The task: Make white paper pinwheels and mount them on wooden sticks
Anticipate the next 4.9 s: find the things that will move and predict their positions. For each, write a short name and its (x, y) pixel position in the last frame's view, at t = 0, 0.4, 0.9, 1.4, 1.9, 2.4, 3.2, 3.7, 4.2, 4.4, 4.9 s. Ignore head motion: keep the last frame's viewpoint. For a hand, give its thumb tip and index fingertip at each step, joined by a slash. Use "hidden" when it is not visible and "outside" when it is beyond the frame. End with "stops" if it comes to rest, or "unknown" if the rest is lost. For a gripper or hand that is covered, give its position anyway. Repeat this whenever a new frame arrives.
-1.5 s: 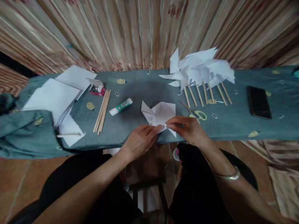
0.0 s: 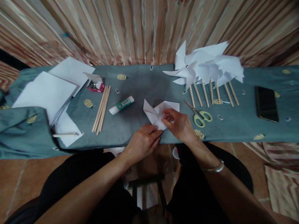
left hand: (160, 138)/(163, 133) (160, 138)/(163, 133) (158, 136)/(163, 130) (159, 135)/(163, 131) (158, 135)/(163, 131) (158, 136)/(160, 135) (157, 136)/(161, 132) (158, 137)/(159, 133) (157, 135)/(160, 132) (154, 132)/(157, 129) (140, 121)/(152, 116)
right hand: (164, 120)/(162, 114) (164, 120)/(162, 114) (165, 120)/(162, 114) (164, 119)/(159, 112) (164, 124)/(155, 116) (163, 131)/(154, 120) (165, 131)/(158, 119) (160, 132)/(155, 122) (175, 109)/(175, 96) (176, 106)/(176, 96) (178, 116)/(176, 110)

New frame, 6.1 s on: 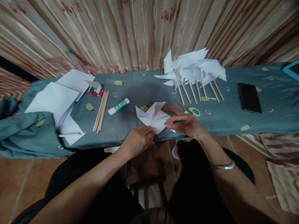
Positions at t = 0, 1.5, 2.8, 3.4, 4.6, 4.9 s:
white paper pinwheel without a stick: (153, 118) (153, 117) (152, 117) (151, 120) (149, 113) (139, 110)
left hand: (152, 136)/(154, 136) (155, 138)/(157, 134) (156, 139)/(157, 135) (137, 123)/(140, 123) (141, 113)/(147, 113) (135, 108)/(139, 109)
right hand: (167, 125)/(165, 124) (158, 122)/(157, 123) (161, 126)/(153, 122) (157, 130)/(152, 122) (155, 122)/(148, 120) (141, 126)/(141, 112)

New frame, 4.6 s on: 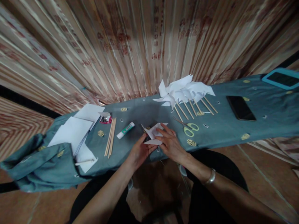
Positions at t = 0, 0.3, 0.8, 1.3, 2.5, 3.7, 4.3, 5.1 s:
white paper pinwheel without a stick: (154, 134) (145, 132) (134, 130) (137, 128) (137, 127) (66, 126) (54, 126) (59, 125)
left hand: (147, 134)/(152, 133) (141, 132)/(144, 131) (138, 134)/(135, 129) (140, 132)/(138, 128) (136, 129)/(135, 127) (70, 130)/(64, 130) (58, 131)/(53, 132) (65, 129)/(60, 127)
right hand: (160, 141)/(154, 140) (148, 146)/(146, 133) (138, 154)/(136, 133) (140, 154)/(139, 131) (157, 124)/(153, 122) (101, 221)/(98, 223) (103, 120)/(104, 120) (102, 120)/(104, 119)

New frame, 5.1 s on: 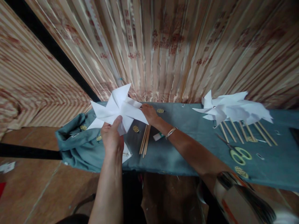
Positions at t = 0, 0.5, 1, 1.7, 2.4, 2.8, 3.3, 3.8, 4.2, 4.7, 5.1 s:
white paper pinwheel without a stick: (119, 111) (123, 110) (127, 110) (162, 118) (186, 117) (186, 114) (187, 116) (189, 120) (190, 123) stops
left hand: (124, 116)/(117, 113) (128, 115)/(123, 112) (132, 115)/(126, 113) (162, 122)/(157, 119) (191, 123)/(182, 117) (190, 119)/(183, 114) (191, 120)/(183, 116) (191, 123)/(185, 121) (191, 127)/(185, 125) (189, 128)/(185, 126) (189, 128)/(184, 126)

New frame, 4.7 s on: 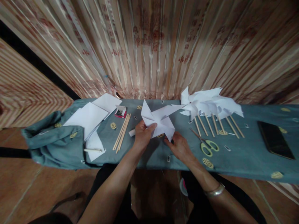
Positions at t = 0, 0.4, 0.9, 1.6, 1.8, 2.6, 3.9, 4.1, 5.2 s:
white paper pinwheel without a stick: (158, 120) (158, 120) (158, 120) (158, 120) (161, 123) (167, 129) (166, 130) stops
left hand: (157, 124)/(155, 122) (157, 124)/(154, 122) (157, 124)/(154, 122) (157, 125)/(155, 122) (160, 127)/(158, 125) (167, 133)/(165, 129) (167, 136)/(164, 131) stops
right hand: (166, 139)/(164, 138) (166, 139)/(163, 137) (166, 139)/(163, 136) (173, 134)/(167, 131) (180, 123)/(173, 125) (167, 132)/(168, 130) (166, 133)/(166, 131) (166, 133)/(166, 131) (166, 133)/(167, 134)

